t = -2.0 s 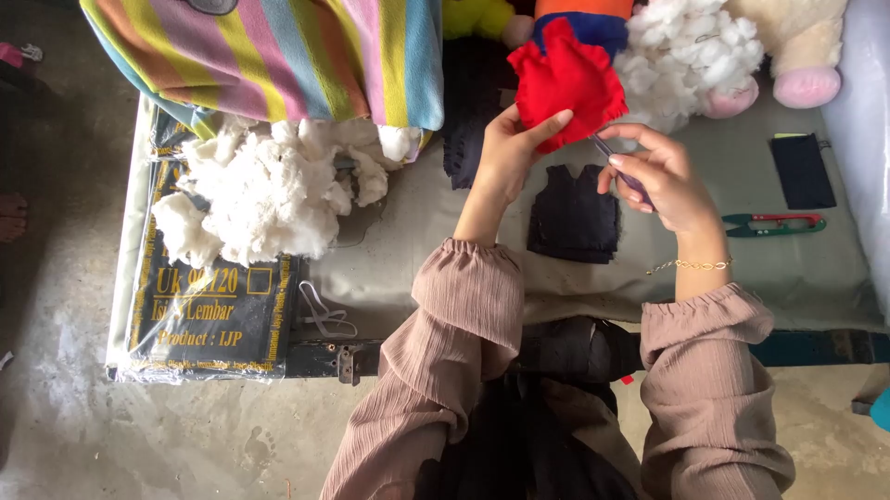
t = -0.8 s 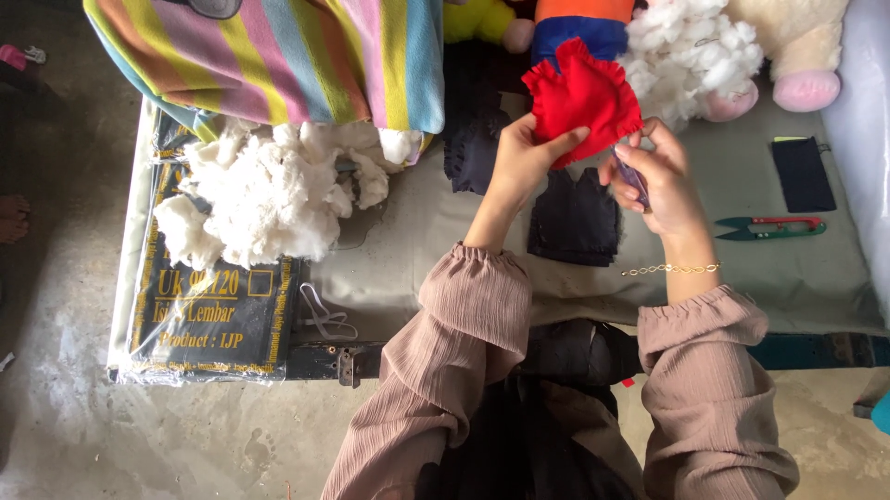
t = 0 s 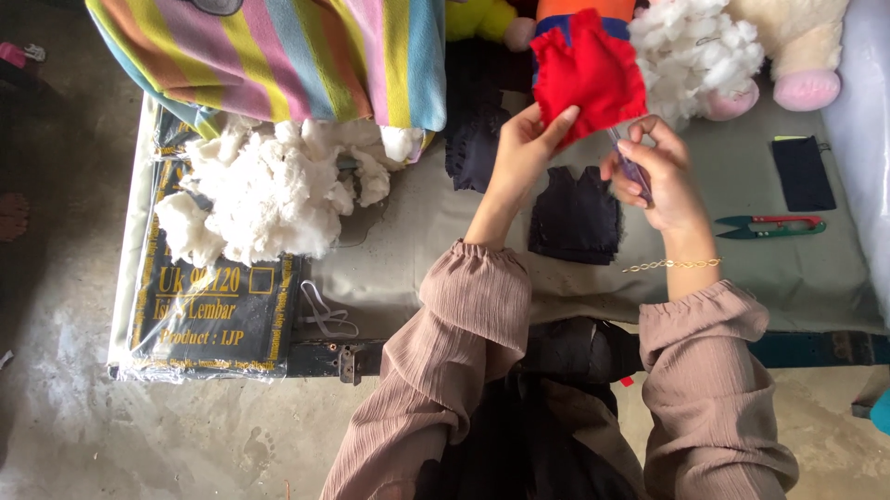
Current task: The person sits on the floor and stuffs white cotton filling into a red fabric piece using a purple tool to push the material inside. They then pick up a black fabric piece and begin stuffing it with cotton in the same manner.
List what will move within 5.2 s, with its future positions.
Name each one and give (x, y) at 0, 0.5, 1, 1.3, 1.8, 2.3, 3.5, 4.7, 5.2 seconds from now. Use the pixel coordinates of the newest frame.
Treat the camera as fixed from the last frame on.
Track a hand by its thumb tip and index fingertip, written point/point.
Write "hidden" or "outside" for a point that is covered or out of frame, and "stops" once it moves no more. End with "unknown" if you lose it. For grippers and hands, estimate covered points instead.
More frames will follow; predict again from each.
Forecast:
red fabric piece: (588, 78) (607, 106) (575, 84) (587, 91) (567, 90) (572, 89) (600, 123) (550, 98) (566, 118)
purple screwdriver: (630, 167) (629, 174) (614, 175) (626, 174) (605, 162) (623, 163) (576, 214) stops
left hand: (578, 110)/(575, 112) (599, 146)/(594, 146) (568, 111)/(566, 118) (574, 122)/(570, 132) (568, 113)/(556, 128) (574, 114)/(562, 128) (594, 144)/(582, 148) (558, 107)/(542, 118) (576, 125)/(553, 131)
right hand: (626, 141)/(642, 137) (624, 148)/(630, 136) (606, 158)/(623, 155) (617, 143)/(637, 144) (600, 152)/(615, 156) (619, 143)/(636, 145) (607, 123)/(609, 153) (603, 137)/(600, 110) (598, 138)/(616, 110)

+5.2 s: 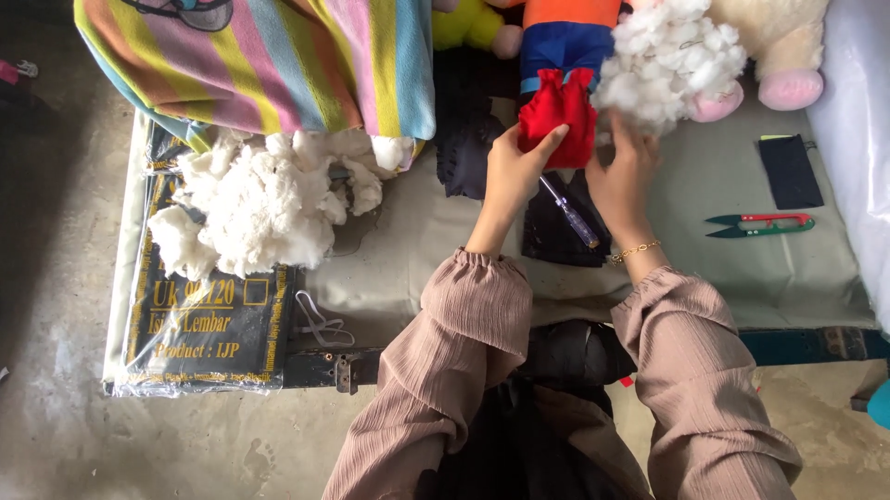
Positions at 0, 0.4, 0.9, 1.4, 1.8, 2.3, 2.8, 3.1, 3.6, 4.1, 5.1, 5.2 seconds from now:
red fabric piece: (559, 119) (559, 117) (572, 122) (588, 122) (592, 122) (590, 124) (571, 95) (538, 71) stops
small tuft of white cotton: hidden hidden (600, 172) (603, 172) (607, 172) (605, 172) (582, 163) (612, 157) (629, 141) (649, 123) (627, 143) (628, 142)
left hand: (568, 126)/(546, 132) (571, 125)/(544, 115) (576, 126)/(544, 110) (566, 156)/(573, 129) (590, 172)/(588, 145) (584, 162)/(585, 149) (564, 133)/(566, 125) (539, 114)/(537, 102) (533, 113)/(531, 108) stops
right hand: (591, 138)/(608, 110) (585, 140)/(596, 138) (624, 125)/(597, 140) (609, 124)/(605, 137) (612, 125)/(607, 140) (612, 124)/(603, 139) (586, 142)/(577, 149) (611, 145)/(587, 124) (626, 151)/(587, 109) (651, 137)/(630, 122) (622, 149)/(627, 134) (624, 146)/(623, 126)

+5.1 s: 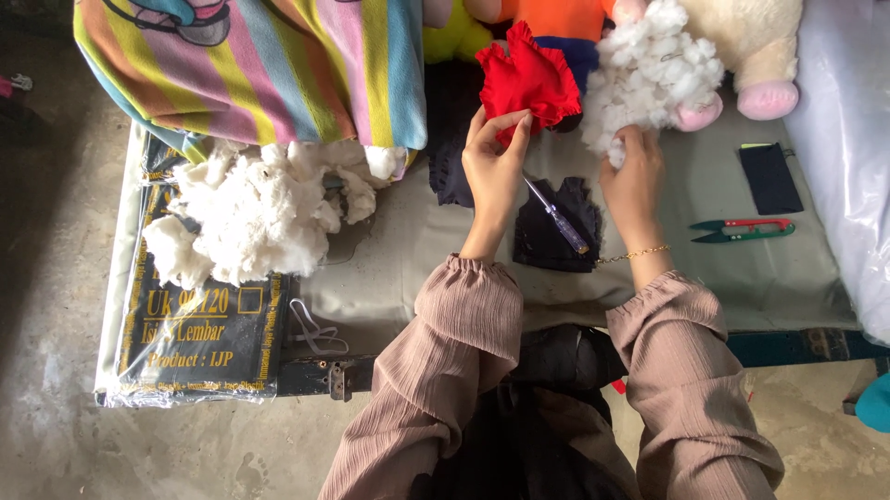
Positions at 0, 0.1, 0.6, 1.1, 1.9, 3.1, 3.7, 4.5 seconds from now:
red fabric piece: (527, 81) (527, 79) (527, 80) (527, 80) (541, 85) (539, 90) (552, 100) (547, 100)
small tuft of white cotton: (616, 150) (618, 150) (643, 147) (674, 144) (587, 155) (580, 156) (575, 173) (575, 170)
left hand: (531, 119)/(526, 110) (528, 119)/(523, 111) (528, 117)/(523, 109) (529, 122)/(525, 112) (540, 126)/(537, 119) (545, 129)/(541, 119) (558, 137)/(556, 129) (554, 140)/(553, 128)
right hand: (612, 156)/(616, 142) (614, 154)/(612, 134) (632, 154)/(626, 112) (661, 135)/(645, 135) (556, 171)/(587, 120) (586, 157)/(586, 125) (582, 149)/(586, 136) (575, 141)/(561, 136)

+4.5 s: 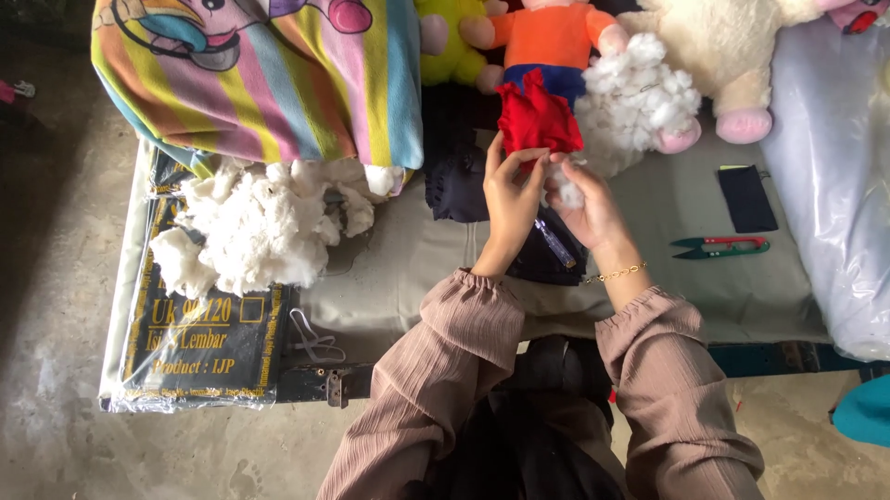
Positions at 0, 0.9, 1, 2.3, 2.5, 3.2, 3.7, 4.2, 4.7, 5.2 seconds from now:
red fabric piece: (538, 119) (565, 126) (571, 132) (549, 131) (573, 137) (553, 121) (569, 131) (552, 123) (557, 134) (569, 172)
small tuft of white cotton: (565, 185) (570, 188) (570, 193) (567, 186) (574, 200) (567, 183) (572, 191) (572, 193) (575, 188) (603, 195)
left hand: (545, 156)/(544, 145) (564, 169)/(565, 159) (570, 175)/(573, 166) (558, 161)/(556, 154) (582, 180)/(582, 168) (563, 160)/(559, 154) (577, 175)/(574, 167) (560, 170)/(557, 162) (573, 179)/(572, 166) (568, 176)/(555, 149)
right hand: (565, 158)/(552, 153) (573, 160)/(583, 153) (575, 163)/(578, 160) (561, 166)/(569, 166) (579, 168)/(595, 157) (564, 166)/(579, 153) (579, 167)/(589, 169) (577, 162)/(574, 156) (555, 190)/(551, 189) (598, 173)/(588, 158)

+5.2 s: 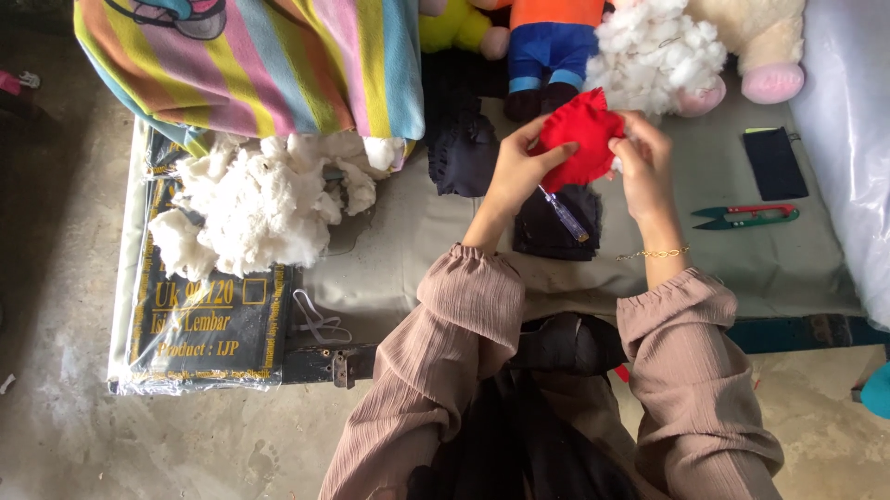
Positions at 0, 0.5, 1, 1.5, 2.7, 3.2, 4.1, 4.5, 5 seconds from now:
red fabric piece: (578, 140) (575, 152) (577, 154) (574, 146) (581, 150) (578, 154) (586, 173) stops
small tuft of white cotton: (616, 164) (615, 154) (615, 144) (614, 135) (644, 119) (619, 145) (609, 145) (613, 149) (618, 154)
left hand: (578, 145)/(563, 116) (585, 151)/(574, 137) (589, 144)/(574, 139) (583, 137)/(567, 128) (594, 150)/(579, 126) (595, 157)/(584, 139) (602, 175)/(592, 164) (601, 167)/(589, 155) (600, 169)/(587, 159)
right hand: (610, 140)/(599, 124) (574, 157)/(582, 150) (625, 118)/(617, 138) (609, 137)/(609, 117) (632, 132)/(639, 100) (611, 151)/(609, 130) (610, 154)/(608, 142) (616, 153)/(615, 140) (610, 139)/(611, 143)

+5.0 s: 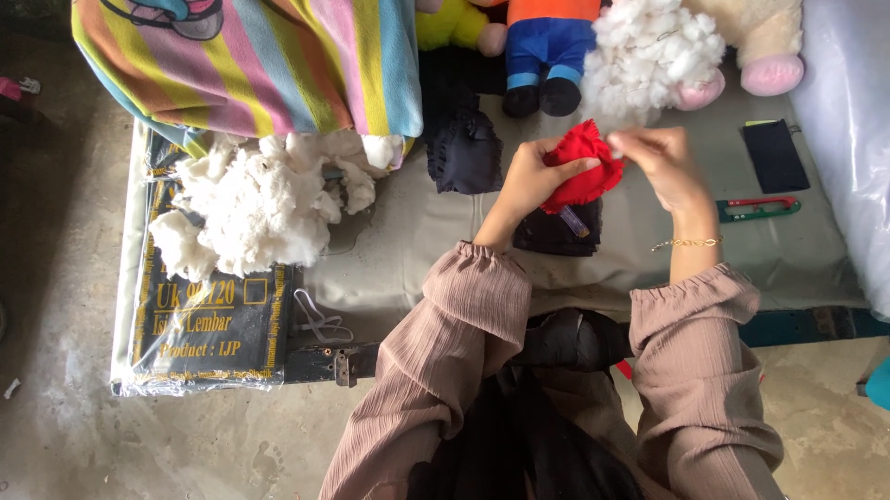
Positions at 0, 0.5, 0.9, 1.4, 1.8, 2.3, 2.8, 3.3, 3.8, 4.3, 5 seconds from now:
red fabric piece: (580, 167) (582, 162) (579, 153) (581, 153) (587, 154) (580, 155) (589, 150) (591, 164) (585, 162) (588, 156) (574, 148)
left hand: (598, 166)/(586, 156) (596, 160)/(583, 152) (592, 147)/(577, 137) (597, 153)/(583, 138) (600, 153)/(585, 139) (593, 151)/(581, 143) (593, 149)/(587, 128) (607, 161)/(595, 146) (599, 157)/(588, 143) (600, 152)/(587, 135) (587, 145)/(569, 123)
right hand: (609, 136)/(609, 141) (636, 124)/(601, 127) (641, 104)/(609, 128) (643, 111)/(571, 134) (662, 97)/(599, 118) (646, 105)/(585, 134) (661, 103)/(613, 119) (647, 106)/(616, 138) (623, 117)/(587, 118) (661, 103)/(614, 106) (609, 119)/(581, 127)

